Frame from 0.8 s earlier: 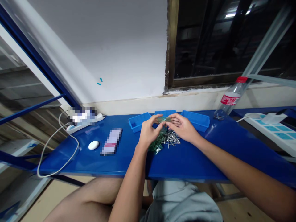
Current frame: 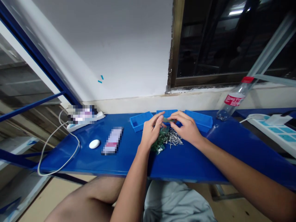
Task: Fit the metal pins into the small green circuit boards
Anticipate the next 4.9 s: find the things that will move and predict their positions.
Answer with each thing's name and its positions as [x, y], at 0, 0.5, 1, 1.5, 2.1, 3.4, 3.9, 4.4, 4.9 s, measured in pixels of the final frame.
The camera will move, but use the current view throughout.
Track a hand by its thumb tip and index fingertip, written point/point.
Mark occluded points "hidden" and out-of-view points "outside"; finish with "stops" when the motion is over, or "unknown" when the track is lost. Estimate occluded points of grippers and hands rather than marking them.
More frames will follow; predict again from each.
small green circuit board in clear bag: [166, 120] [165, 119] [164, 118] [168, 118] [167, 122] hidden [140, 122] stops
left hand: [163, 119]/[165, 114] [167, 122]/[160, 118] [165, 122]/[166, 118] [165, 122]/[164, 116] [166, 123]/[169, 120] [147, 121]/[150, 119] [158, 124]/[163, 121] [160, 124]/[165, 122] [168, 127]/[167, 118]
right hand: [171, 122]/[168, 120] [169, 123]/[168, 120] [169, 125]/[166, 117] [170, 122]/[171, 119] [173, 121]/[169, 122] [165, 141]/[163, 135] [164, 140]/[161, 134] [165, 135]/[164, 135] [171, 122]/[171, 122]

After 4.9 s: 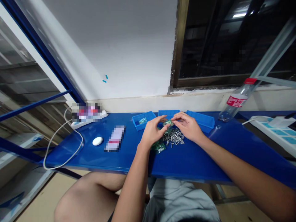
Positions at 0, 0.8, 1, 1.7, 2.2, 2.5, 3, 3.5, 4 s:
small green circuit board in clear bag: [168, 125] [168, 120] [169, 119] [168, 119] [171, 118] [168, 117] [168, 119] [154, 120] [143, 121]
left hand: [170, 126]/[169, 117] [168, 123]/[163, 113] [168, 122]/[164, 114] [167, 122]/[167, 118] [172, 125]/[171, 118] [165, 120]/[167, 117] [165, 120]/[165, 118] [151, 121]/[153, 121] [164, 122]/[163, 117]
right hand: [173, 121]/[173, 121] [171, 123]/[171, 120] [171, 124]/[172, 120] [171, 123]/[171, 116] [172, 123]/[173, 119] [172, 122]/[173, 116] [172, 122]/[171, 118] [167, 133]/[164, 129] [171, 124]/[166, 124]

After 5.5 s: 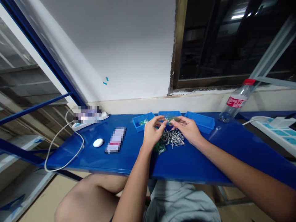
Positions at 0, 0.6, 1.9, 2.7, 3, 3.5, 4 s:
left hand: [167, 122]/[165, 118] [167, 123]/[167, 119] [167, 124]/[163, 118] [168, 124]/[166, 120] [164, 122]/[164, 120] [155, 119]/[152, 123] [159, 118]/[148, 123]

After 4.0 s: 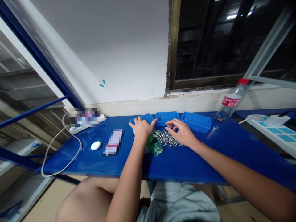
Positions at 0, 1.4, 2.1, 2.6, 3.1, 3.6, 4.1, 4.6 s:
left hand: [156, 119]/[146, 124] [167, 126]/[170, 121] [169, 125]/[171, 125] [167, 127]/[169, 124] [169, 124]/[170, 124] [167, 127]/[170, 123] [169, 126]/[169, 119] [172, 133]/[171, 130]
right hand: [167, 128]/[165, 125] [170, 124]/[171, 122] [172, 125]/[169, 124] [170, 125]/[170, 123] [171, 126]/[169, 124] [169, 125]/[170, 123] [174, 123]/[170, 121] [188, 119]/[187, 119]

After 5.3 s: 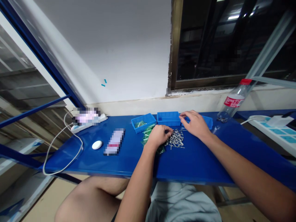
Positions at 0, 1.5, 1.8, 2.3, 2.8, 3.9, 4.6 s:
left hand: [171, 133]/[174, 133] [170, 132]/[172, 132] [170, 135]/[173, 134] [169, 129]/[172, 127] [170, 125]/[167, 120] [170, 124]/[171, 123] [169, 127]/[167, 116]
right hand: [181, 118]/[180, 118] [173, 126]/[171, 127] [173, 126]/[171, 127] [174, 125]/[171, 125] [173, 127]/[171, 124] [173, 128]/[171, 125] [172, 125]/[170, 125]

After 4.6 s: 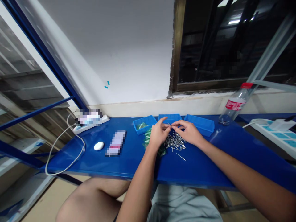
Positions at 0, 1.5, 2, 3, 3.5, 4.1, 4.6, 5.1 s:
thin metal pin: [171, 126] [187, 114] hidden hidden hidden hidden hidden hidden
left hand: [170, 129]/[169, 118] [175, 134]/[175, 132] [171, 136]/[174, 134] [169, 135]/[173, 133] [170, 135]/[173, 134] [167, 127]/[168, 125] [159, 125]/[158, 121] [159, 125]/[158, 123]
right hand: [174, 128]/[172, 127] [183, 116]/[182, 119] [184, 117]/[183, 119] [192, 127]/[188, 126] [188, 127]/[188, 127] [180, 121]/[180, 121] [178, 125]/[176, 125] [176, 126]/[173, 125]

